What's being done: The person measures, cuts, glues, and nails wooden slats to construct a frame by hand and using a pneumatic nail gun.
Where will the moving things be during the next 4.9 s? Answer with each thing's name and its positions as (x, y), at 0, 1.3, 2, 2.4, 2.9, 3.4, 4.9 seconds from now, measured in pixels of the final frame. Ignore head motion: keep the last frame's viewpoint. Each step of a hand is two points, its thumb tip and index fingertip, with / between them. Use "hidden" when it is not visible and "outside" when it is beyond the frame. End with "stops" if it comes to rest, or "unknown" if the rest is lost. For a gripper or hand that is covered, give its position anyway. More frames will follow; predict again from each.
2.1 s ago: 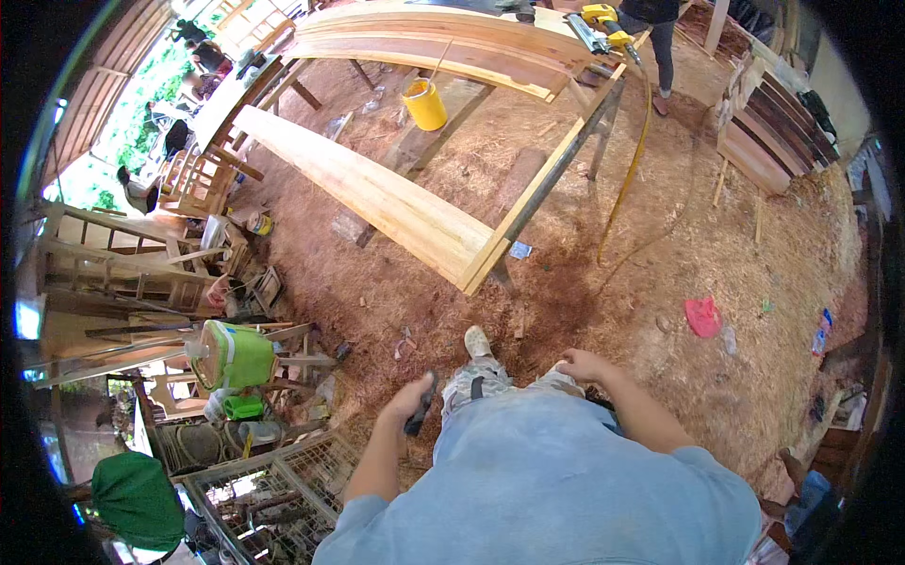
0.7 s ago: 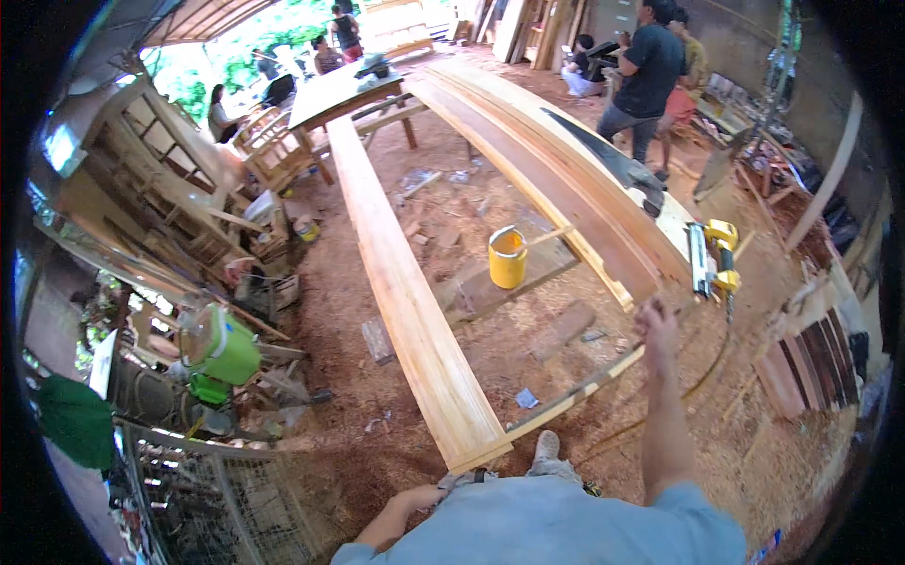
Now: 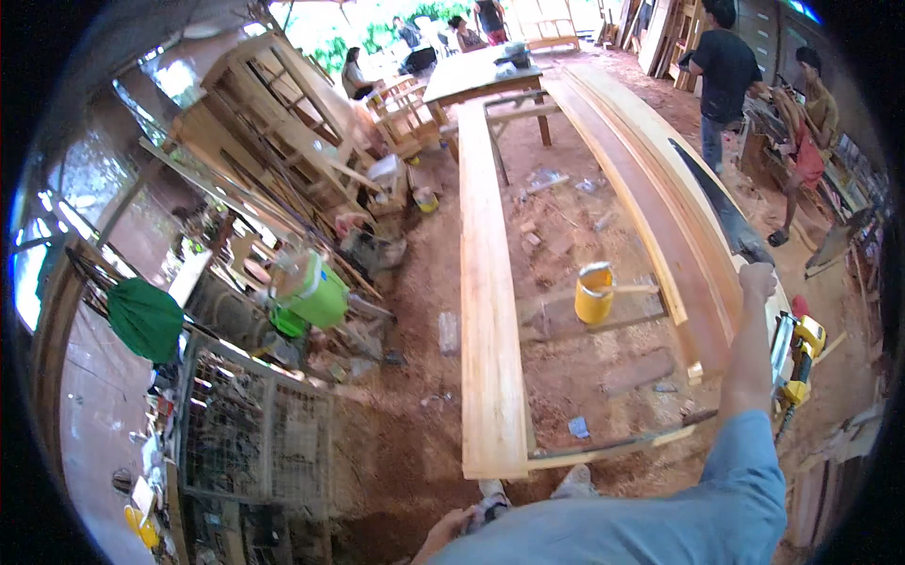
hand saw: (727, 215) (534, 542) (525, 537) (525, 525) (523, 530) outside outside
thin wooden slat: (622, 449) (622, 449) (622, 449) (622, 449) (622, 449) (662, 441) (672, 450)
left hand: (475, 494)/(477, 504) (497, 388)/(491, 388) (504, 384)/(491, 386) (507, 386)/(494, 386) (507, 383)/(495, 385) (572, 437)/(579, 421) (569, 464)/(559, 453)
right hand: (751, 265)/(771, 268) outside (526, 564)/(555, 540) (528, 547)/(555, 523) (528, 552)/(558, 528) outside outside

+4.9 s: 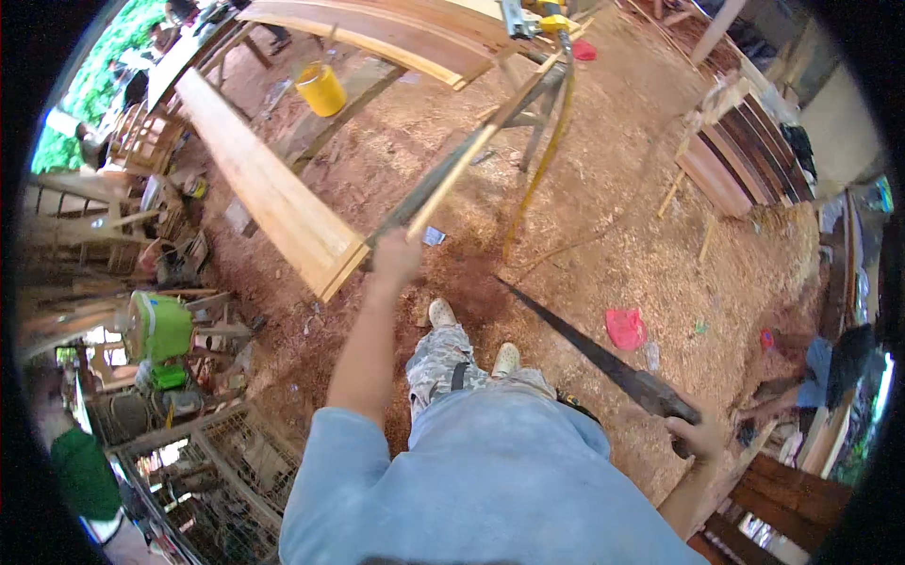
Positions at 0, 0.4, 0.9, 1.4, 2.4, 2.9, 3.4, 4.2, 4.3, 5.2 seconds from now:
hand saw: (615, 370) (699, 315) (660, 51) outside outside stops
wide pale wooden plank: (259, 181) (259, 181) (259, 181) (250, 158) (235, 182) (245, 210) (246, 239) (256, 252) (248, 242) (538, 141)
thin wooden slat: (488, 134) (376, 213) (365, 206) (352, 224) stops
left hand: (420, 230)/(406, 233) (332, 314)/(331, 312) (303, 279)/(301, 284) (323, 262)/(330, 280) (327, 276)/(324, 286) (361, 315)/(334, 308) (412, 430)/(405, 414) (454, 474)/(450, 470) (450, 473)/(444, 469) (363, 337)/(338, 327)
right hand: (670, 422)/(669, 390) (722, 336)/(709, 347) (708, 163)/(688, 157) outside/(504, 1) (373, 210)/(371, 201) (398, 310)/(391, 292) (325, 251)/(331, 257) (286, 227)/(305, 250) (280, 216)/(297, 241) (660, 60)/(625, 43)

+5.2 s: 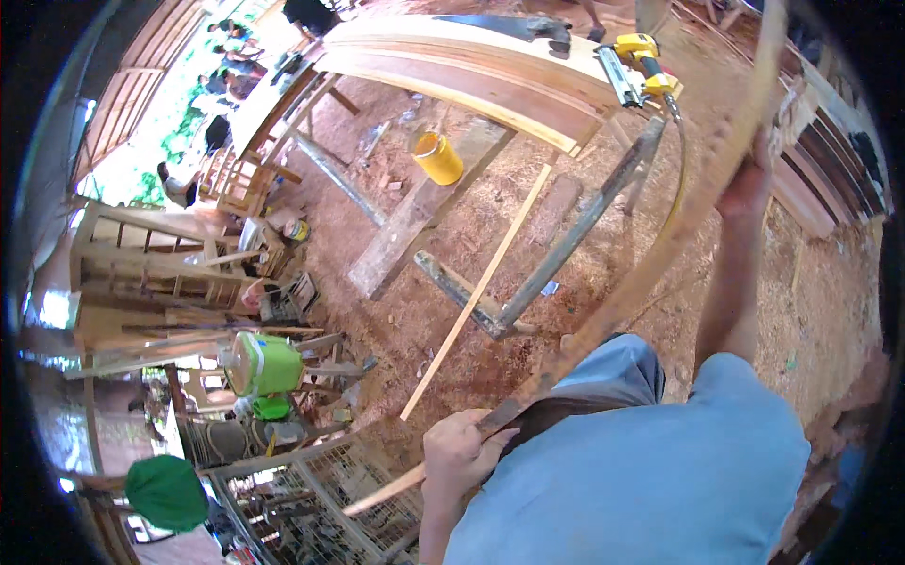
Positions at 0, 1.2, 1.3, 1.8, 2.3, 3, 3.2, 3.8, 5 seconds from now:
wide pale wooden plank: (665, 254) (497, 295) (485, 294) (439, 280) (457, 308) (400, 235) (385, 232) (373, 245) (354, 251)
left hand: (514, 425)/(490, 416) (622, 329)/(605, 319) (624, 329)/(608, 319) (529, 282)/(519, 281) (405, 285)/(424, 282) (398, 246)/(407, 248) (414, 271)/(424, 272) (421, 313)/(438, 313) (466, 370)/(453, 353)
right hand: (753, 136)/(720, 118) (665, 393)/(650, 374) (648, 383)/(632, 367) (750, 432)/(757, 441) (746, 440)/(733, 437) (637, 356)/(619, 350) (553, 319)/(542, 315) (533, 331)/(535, 340) (488, 270)/(490, 269)

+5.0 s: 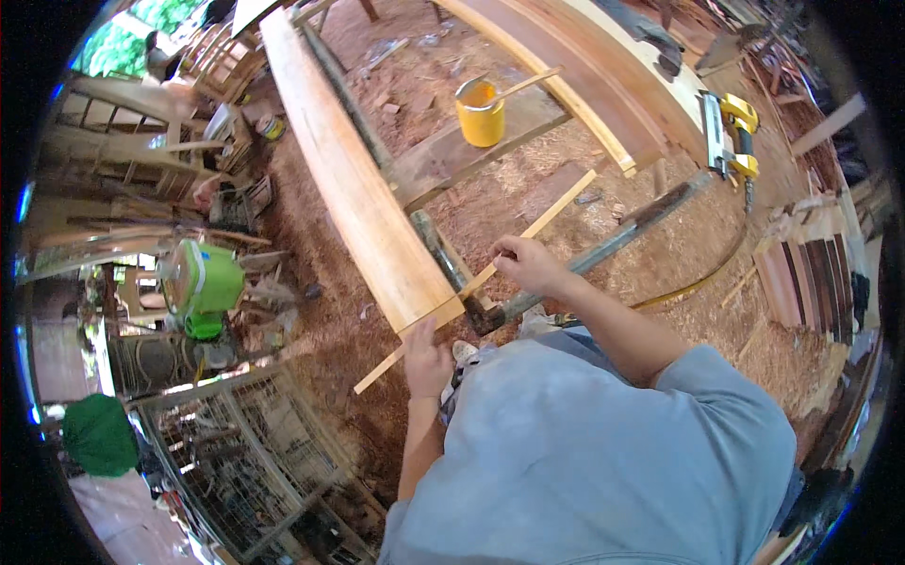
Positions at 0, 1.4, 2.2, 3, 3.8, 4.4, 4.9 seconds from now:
thin wooden slat: (484, 277) (476, 282) (488, 268) (469, 291) stops
wooden glue stick: (522, 86) (514, 75) (562, 73) (509, 76) (575, 140) (564, 451) (514, 440)
left hand: (437, 346)/(428, 325) (403, 332)/(397, 324) (373, 353)/(366, 349) (363, 330)/(359, 326) (373, 278)/(375, 278) (430, 305)/(421, 294) (427, 359)/(424, 345)
right hand: (503, 256)/(502, 252) (523, 52)/(524, 42) (609, 73)/(609, 65) (524, 65)/(528, 63) (602, 193)/(611, 187) (563, 442)/(580, 428) (482, 460)/(503, 447)

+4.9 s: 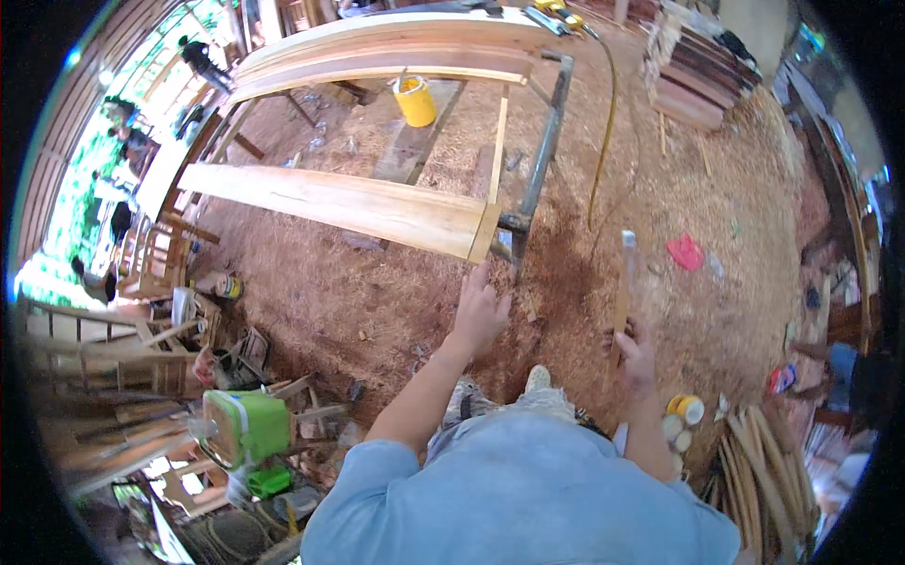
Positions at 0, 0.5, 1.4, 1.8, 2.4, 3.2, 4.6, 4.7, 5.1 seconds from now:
wooden glue stick: (624, 294) (531, 318) (477, 307) (474, 310) (476, 306) (466, 310) (473, 278) (467, 274) (470, 267)
left hand: (507, 296)/(495, 290) (533, 267)/(516, 249) (443, 174)/(429, 172) (444, 176)/(429, 176) (444, 176)/(429, 176) (444, 178)/(427, 176) (442, 182)/(424, 186) stops
right hand: (620, 328)/(623, 307) (531, 337)/(528, 321) (469, 341)/(476, 335) (464, 343)/(471, 337) (466, 338)/(473, 334) (459, 345)/(463, 341) (461, 315)/(467, 309) (460, 313)/(468, 306) (458, 307)/(467, 299)

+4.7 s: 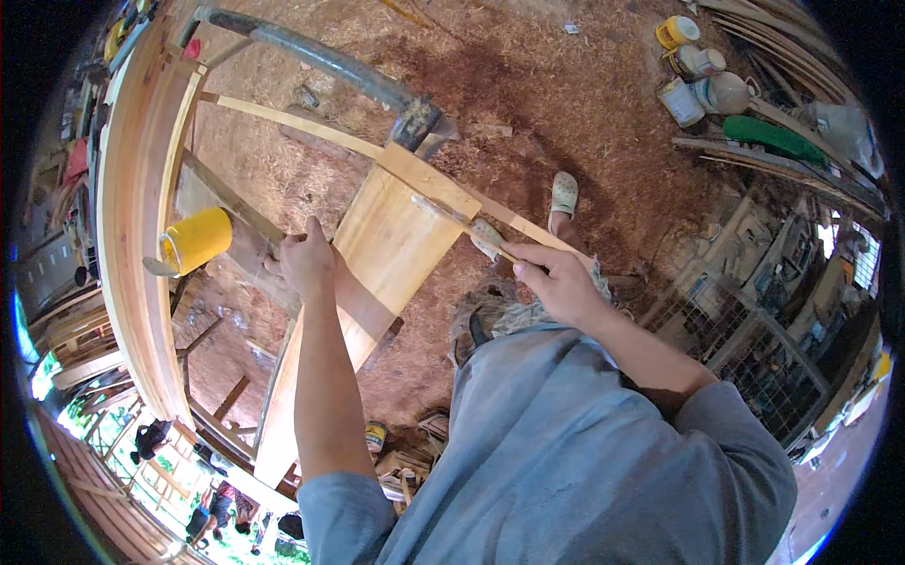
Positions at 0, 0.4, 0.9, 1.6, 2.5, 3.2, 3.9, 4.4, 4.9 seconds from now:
wooden glue stick: (464, 227) (453, 218) (445, 211) (451, 199) (442, 200) (430, 195) (421, 188) (446, 209) (467, 235)
right hand: (519, 261)/(509, 242) (508, 259)/(498, 238) (497, 255)/(486, 232) (496, 244)/(483, 218) (498, 239)/(486, 213) (485, 236)/(473, 216) (469, 224)/(456, 204) (500, 248)/(487, 225) (522, 275)/(508, 251)

